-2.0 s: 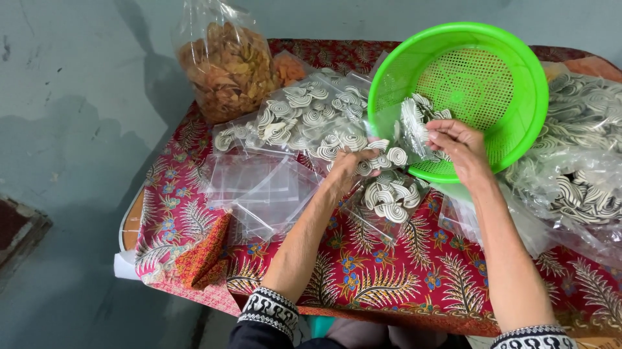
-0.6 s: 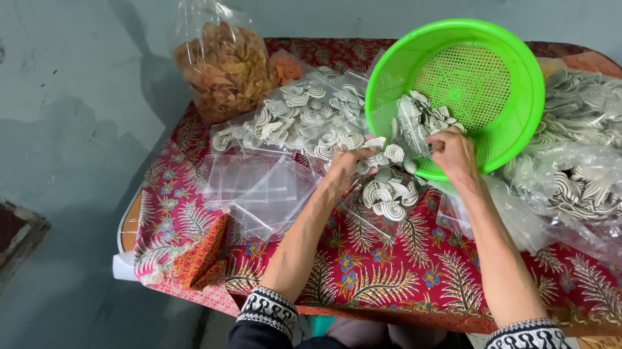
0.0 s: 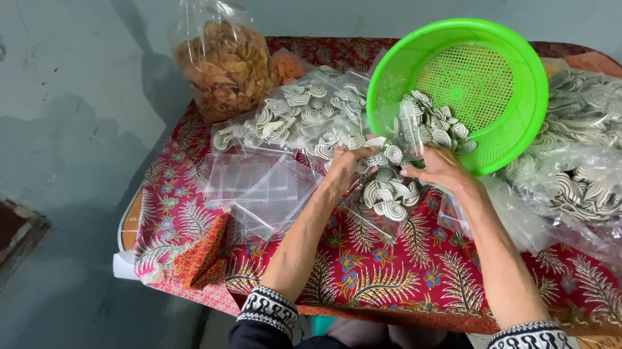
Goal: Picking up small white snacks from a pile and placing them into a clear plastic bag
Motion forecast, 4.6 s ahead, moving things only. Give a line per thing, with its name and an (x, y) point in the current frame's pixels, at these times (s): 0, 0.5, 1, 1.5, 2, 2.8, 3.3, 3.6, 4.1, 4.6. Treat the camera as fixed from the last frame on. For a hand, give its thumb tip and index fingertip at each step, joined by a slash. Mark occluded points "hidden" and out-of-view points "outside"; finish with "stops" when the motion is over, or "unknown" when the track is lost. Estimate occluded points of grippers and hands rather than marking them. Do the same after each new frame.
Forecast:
small clear plastic bag of spiral snacks: (379, 145) (380, 145) (380, 146) (381, 147) (382, 149) (383, 159) (383, 160) (385, 160) (381, 145) (372, 137)
white spiral snack: hidden hidden (431, 133) (428, 131) (423, 135) (408, 139) (389, 147) (387, 150) (381, 137) (368, 131)
left hand: (372, 150)/(363, 150) (376, 147)/(364, 148) (371, 150)/(361, 151) (377, 150)/(369, 150) (380, 153)/(374, 150) (379, 161)/(374, 157) (382, 159)/(373, 157) (382, 160)/(377, 159) (375, 138)/(371, 143) (361, 135)/(359, 139)
right hand: (409, 175)/(422, 158) (421, 165)/(420, 158) (434, 134)/(435, 125) (432, 135)/(431, 121) (432, 136)/(430, 124) (425, 141)/(421, 124) (413, 151)/(409, 125) (408, 154)/(404, 127) (438, 119)/(439, 98) (415, 164)/(414, 136)

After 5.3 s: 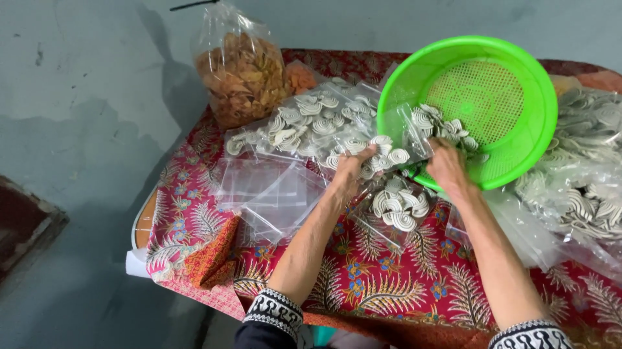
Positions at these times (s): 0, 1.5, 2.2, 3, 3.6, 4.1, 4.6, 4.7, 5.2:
small clear plastic bag of spiral snacks: (386, 148) (388, 150) (388, 150) (387, 153) (392, 156) (395, 160) stops
white spiral snack: (382, 142) (384, 144) (384, 144) (385, 146) (390, 149) (395, 155) (395, 157) (395, 158) hidden
white spiral snack: hidden hidden hidden (441, 139) (434, 145) (429, 141) (412, 145) (408, 148) (396, 149)
left hand: (375, 145)/(371, 149) (371, 150)/(368, 152) (373, 149)/(370, 151) (369, 151)/(367, 151) (379, 152)/(376, 152) (385, 158)/(383, 157) stops
right hand: (434, 166)/(428, 146) (453, 153)/(447, 137) (446, 168)/(439, 146) (447, 141)/(448, 129) (440, 145)/(437, 134) (441, 141)/(441, 131) (443, 135)/(432, 128) (434, 134)/(427, 126) (414, 164)/(418, 123)

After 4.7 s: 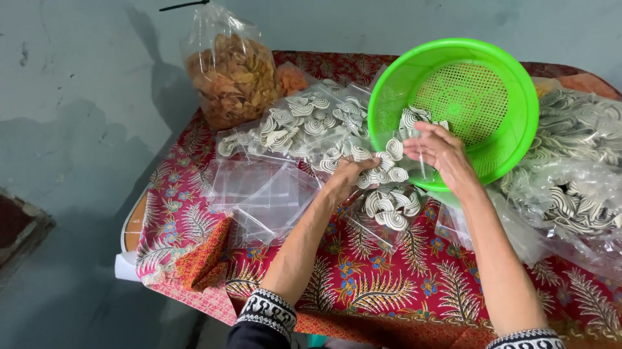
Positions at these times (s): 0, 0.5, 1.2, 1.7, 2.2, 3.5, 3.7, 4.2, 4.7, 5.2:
small clear plastic bag of spiral snacks: (384, 163) (382, 164) (382, 165) (381, 166) (378, 166) (377, 151) (379, 153) (381, 156) (382, 157) (382, 163)
white spiral snack: (395, 148) (383, 149) (383, 155) (379, 155) (375, 150) (362, 138) (364, 140) (370, 143) (372, 144) (376, 151)
white spiral snack: hidden hidden hidden hidden hidden hidden hidden (428, 137) (419, 141) (391, 151)
right hand: (420, 135)/(413, 127) (401, 164)/(404, 125) (396, 161)/(404, 120) (397, 164)/(400, 126) (399, 163)/(401, 124) (438, 179)/(435, 170) (442, 172)/(439, 164) (433, 143)/(432, 128) (426, 143)/(424, 134) (429, 135)/(421, 125)

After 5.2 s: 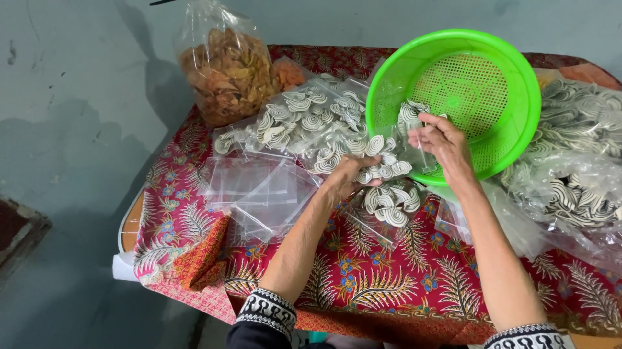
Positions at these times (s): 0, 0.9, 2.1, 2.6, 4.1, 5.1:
white spiral snack: (374, 145) (363, 137) (366, 137) (366, 137) (368, 139) (371, 141)
white spiral snack: (390, 144) (377, 132) (380, 133) (380, 132) (383, 135) (386, 137)
left hand: (380, 157)/(375, 162) (370, 147)/(368, 150) (372, 149)/(369, 150) (372, 148)/(369, 149) (375, 150)/(370, 151) (376, 151)/(373, 153)
right hand: (428, 128)/(420, 118) (433, 163)/(435, 129) (435, 160)/(429, 141) (440, 149)/(433, 134) (431, 133)/(423, 121) (426, 133)/(422, 118)

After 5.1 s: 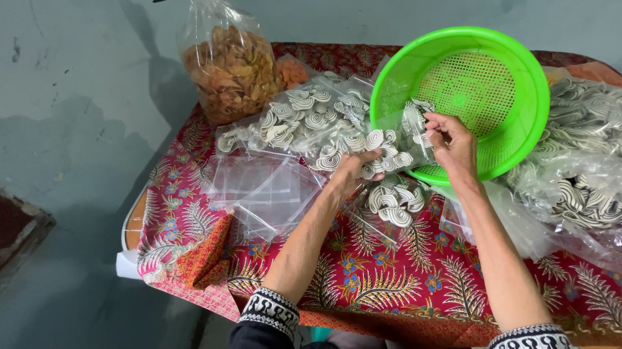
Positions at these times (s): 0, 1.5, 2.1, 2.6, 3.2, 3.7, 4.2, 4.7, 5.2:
white spiral snack: (424, 140) (416, 148) (410, 147) stops
right hand: (430, 132)/(427, 117) (427, 126)/(426, 113) (437, 120)/(434, 108) (433, 121)/(433, 107) (451, 135)/(446, 122) (437, 169)/(439, 162) (446, 160)/(438, 145) (449, 169)/(441, 152) (454, 148)/(451, 128)

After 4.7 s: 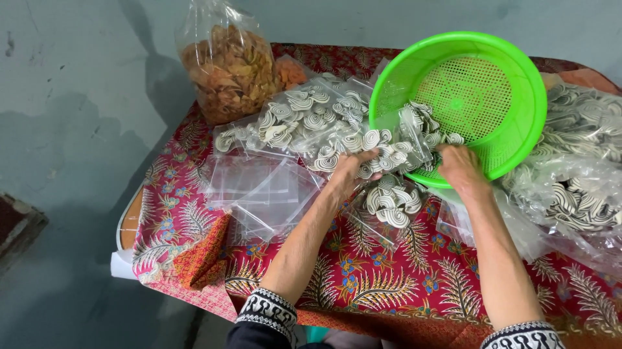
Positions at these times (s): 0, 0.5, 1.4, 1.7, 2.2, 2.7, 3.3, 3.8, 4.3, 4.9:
right hand: (446, 171)/(438, 154) (451, 150)/(448, 130) (452, 141)/(445, 130) (421, 173)/(427, 158) (436, 168)/(431, 161) (447, 173)/(436, 156) (447, 165)/(435, 146) (437, 139)/(436, 122) (430, 143)/(430, 124) (434, 143)/(431, 127)

